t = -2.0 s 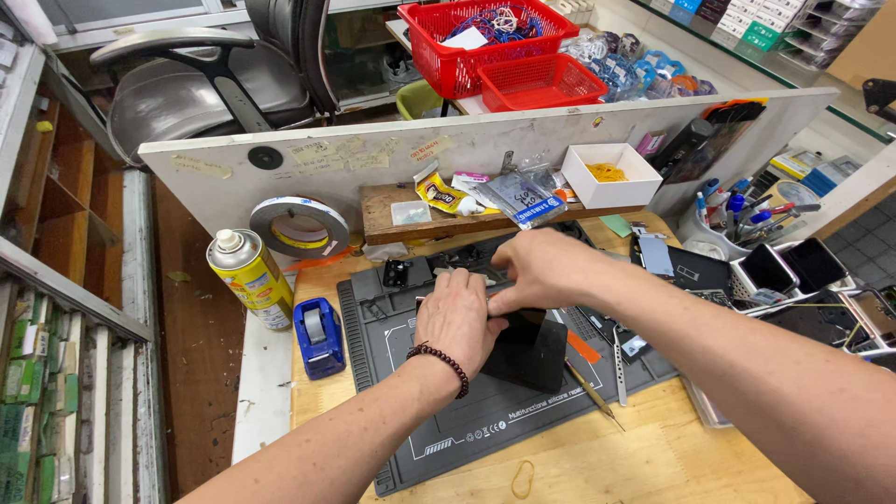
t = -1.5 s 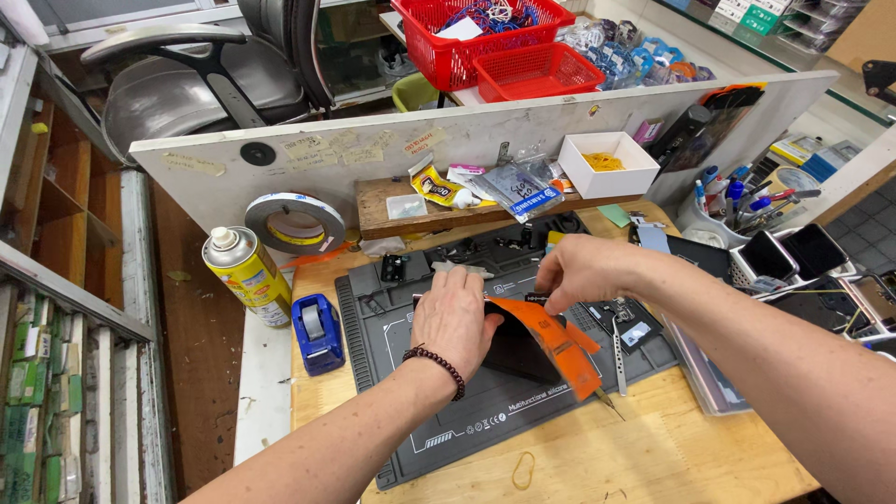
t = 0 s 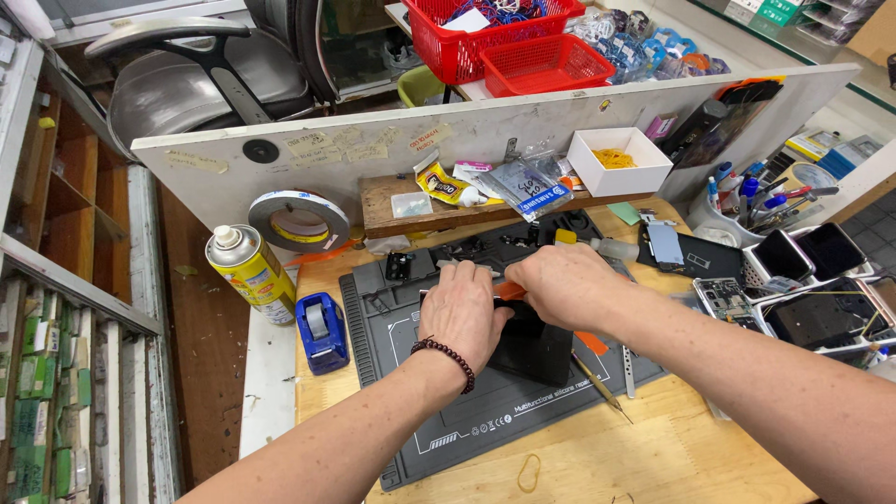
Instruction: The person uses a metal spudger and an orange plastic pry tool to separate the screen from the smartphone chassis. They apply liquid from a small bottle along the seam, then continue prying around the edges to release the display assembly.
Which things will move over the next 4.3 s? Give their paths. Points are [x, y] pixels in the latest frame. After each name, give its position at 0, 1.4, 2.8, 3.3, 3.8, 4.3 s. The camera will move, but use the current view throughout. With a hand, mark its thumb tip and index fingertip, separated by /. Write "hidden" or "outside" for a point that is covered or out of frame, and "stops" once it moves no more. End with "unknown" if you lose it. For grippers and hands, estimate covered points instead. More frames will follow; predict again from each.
smartphone with black screen and pink frame: [518, 319] [528, 315] [531, 289] stops
large orange plastic pry sheet: [510, 290] [598, 347] [562, 388] [556, 389] [552, 394] [566, 394]
left hand: [503, 316]/[486, 286] [546, 283]/[552, 278] [516, 277]/[554, 233] [516, 277]/[554, 237] [516, 278]/[547, 242] [515, 279]/[547, 245]
right hand: [535, 294]/[527, 289] [563, 311]/[563, 299] [542, 331]/[549, 329] [537, 334]/[541, 336] [543, 329]/[546, 327] [541, 334]/[543, 335]

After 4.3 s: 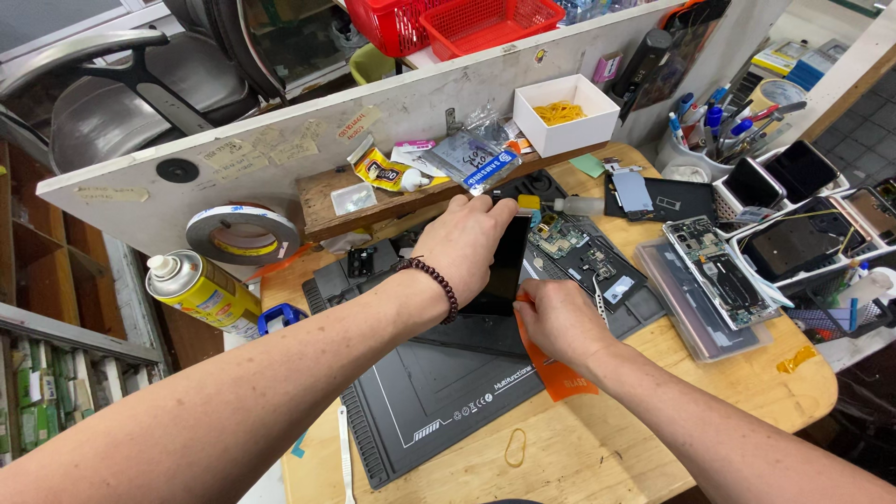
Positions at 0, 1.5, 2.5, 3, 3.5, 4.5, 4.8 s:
large orange plastic pry sheet: [552, 361] [542, 370] [556, 322] [540, 280] [536, 210] [517, 208] [542, 210]
left hand: [480, 256]/[507, 215] [473, 261]/[504, 217] [476, 263]/[503, 200] [477, 261]/[493, 214] [500, 247]/[491, 203] [460, 214]/[462, 202] [484, 273]/[491, 257]
right hand: [518, 305]/[522, 305] [523, 309]/[528, 304] [521, 285]/[522, 276] [514, 256]/[525, 248] [518, 214]/[524, 204] [534, 261]/[543, 245] [552, 262]/[562, 241]

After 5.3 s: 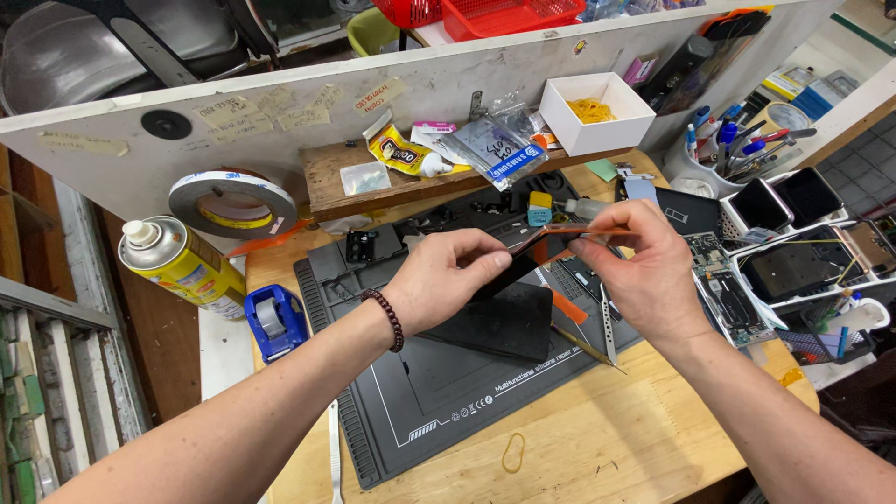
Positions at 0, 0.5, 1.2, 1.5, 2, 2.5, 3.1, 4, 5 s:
smartphone with black screen and pink frame: [515, 260] [522, 268] [516, 270] [509, 264] [491, 255] [494, 244] [498, 249] [483, 275] [491, 263]
large orange plastic pry sheet: [560, 241] [593, 256] [576, 270] [561, 283] [531, 238] [555, 232] [545, 299] [531, 306] [536, 302]
left hand: [505, 263]/[503, 256] [502, 276]/[495, 279] [491, 280]/[482, 272] [496, 287]/[476, 259] [510, 266]/[460, 259] [500, 247]/[455, 250] [457, 220]/[458, 253] [441, 235]/[446, 261] [447, 228]/[454, 256]
right hand: [575, 247]/[592, 229] [587, 268]/[578, 251] [585, 267]/[574, 255] [564, 263]/[557, 249] [541, 246]/[536, 230] [565, 229]/[564, 212] [545, 282]/[564, 281] [524, 286]/[534, 283] [536, 284]/[538, 274]

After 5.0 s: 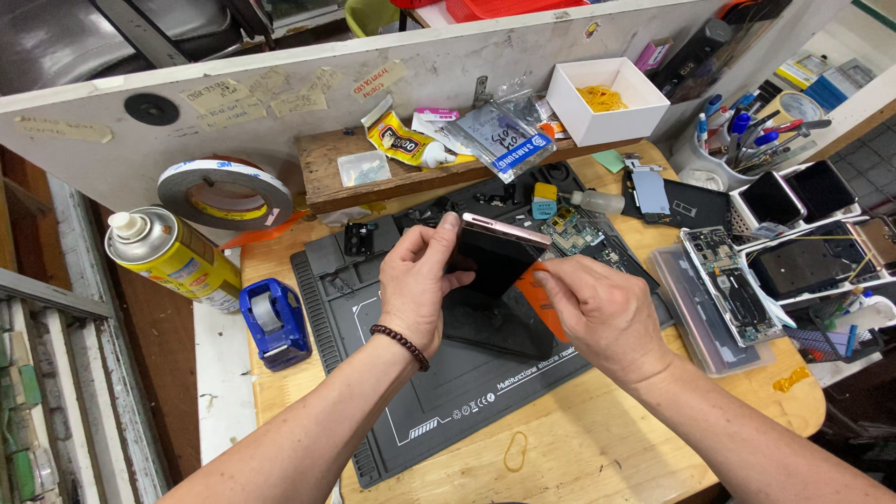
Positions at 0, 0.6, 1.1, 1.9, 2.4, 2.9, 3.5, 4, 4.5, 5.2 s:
smartphone with black screen and pink frame: [494, 258] [537, 254] [523, 290] [483, 297] [501, 286] [482, 256] [471, 266] [481, 293] [497, 287] [520, 268]
large orange plastic pry sheet: [540, 298] [542, 297] [529, 326] [481, 251] [487, 252] [526, 285] [537, 299] [557, 259] [574, 268] [563, 263]
left hand: [450, 220]/[456, 250] [512, 261]/[489, 260] [510, 303]/[510, 287] [474, 334]/[475, 265] [493, 322]/[468, 273] [452, 223]/[503, 270] [442, 231]/[499, 270] [454, 252]/[507, 300] [482, 260]/[503, 294] [499, 279]/[484, 279]
right hand: [541, 279]/[543, 269] [558, 275]/[550, 265] [591, 320]/[607, 302] [546, 301]/[550, 288] [568, 270]/[551, 272] [545, 259]/[544, 237] [524, 269]/[527, 276] [555, 241]/[559, 252] [573, 255]/[563, 238] [570, 266]/[567, 251]

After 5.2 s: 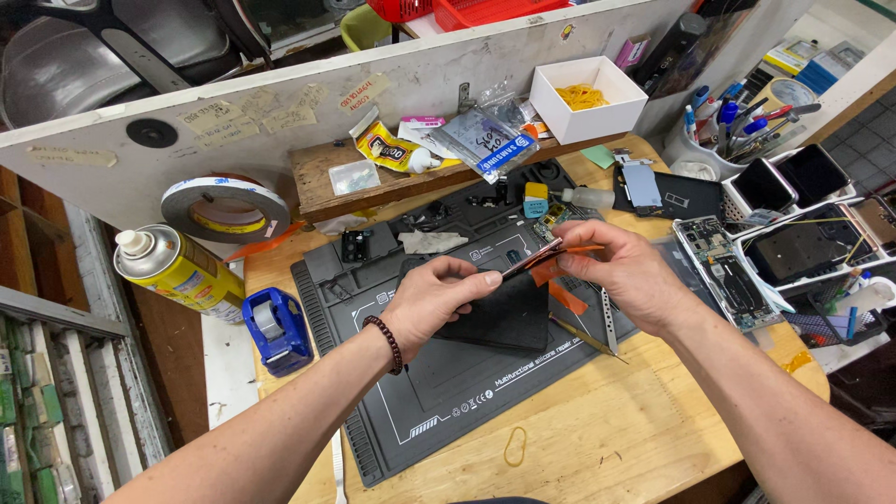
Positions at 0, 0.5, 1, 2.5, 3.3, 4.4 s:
smartphone with black screen and pink frame: [515, 267] [513, 269] [513, 271] [512, 274] [514, 277] [463, 268]
large orange plastic pry sheet: [557, 260] [556, 261] [556, 264] [547, 274] [546, 277] hidden
left hand: [493, 278]/[481, 280] [492, 277]/[474, 278] [491, 276]/[473, 284] [488, 279]/[473, 285] [487, 283]/[474, 286] [469, 262]/[471, 260]
right hand: [564, 262]/[560, 248] [563, 260]/[561, 254] [566, 261]/[557, 254] [570, 270]/[562, 258] [571, 273]/[564, 267] [563, 305]/[564, 283]

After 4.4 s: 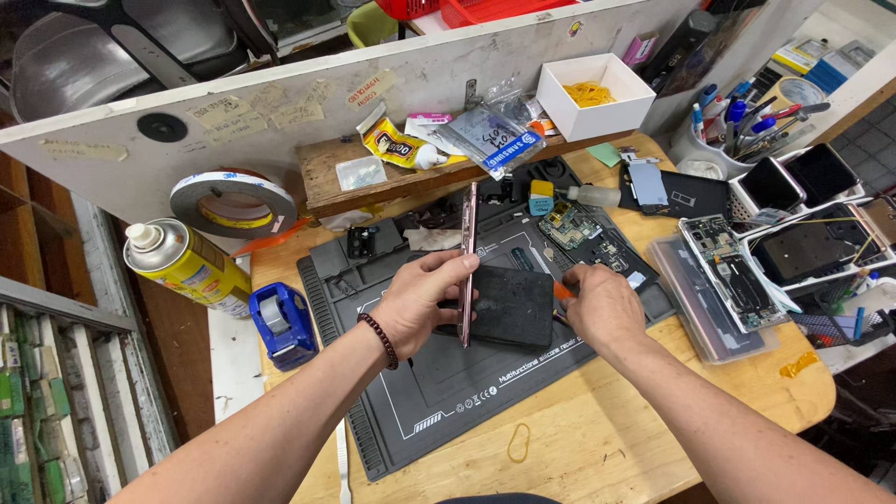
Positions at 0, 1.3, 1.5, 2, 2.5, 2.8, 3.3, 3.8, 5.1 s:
smartphone with black screen and pink frame: [468, 265] [485, 281] [486, 281] [482, 279] [480, 274] [490, 285] [492, 256] [465, 258] [457, 255]
large orange plastic pry sheet: hidden [469, 202] [468, 202] [454, 208] [448, 209] [450, 214] [412, 209] hidden hidden
small orange plastic pry strip: [561, 293] [557, 288] [556, 289] [555, 284] [575, 267] [591, 254] [545, 287] [516, 281] [512, 263]
left hand: [474, 259]/[475, 258] [488, 283]/[491, 271] [489, 280]/[493, 269] [487, 275]/[484, 263] [482, 272]/[483, 261] [495, 289]/[485, 266] [435, 265]/[428, 235] [483, 238]/[455, 229] [446, 197]/[430, 203]
right hand: [567, 303]/[568, 281] [570, 296]/[565, 273] [559, 288]/[564, 276] [564, 295]/[571, 281] [573, 289]/[579, 281] [543, 271]/[545, 249] [511, 260]/[516, 252] [475, 273]/[482, 264] [491, 260]/[481, 250]

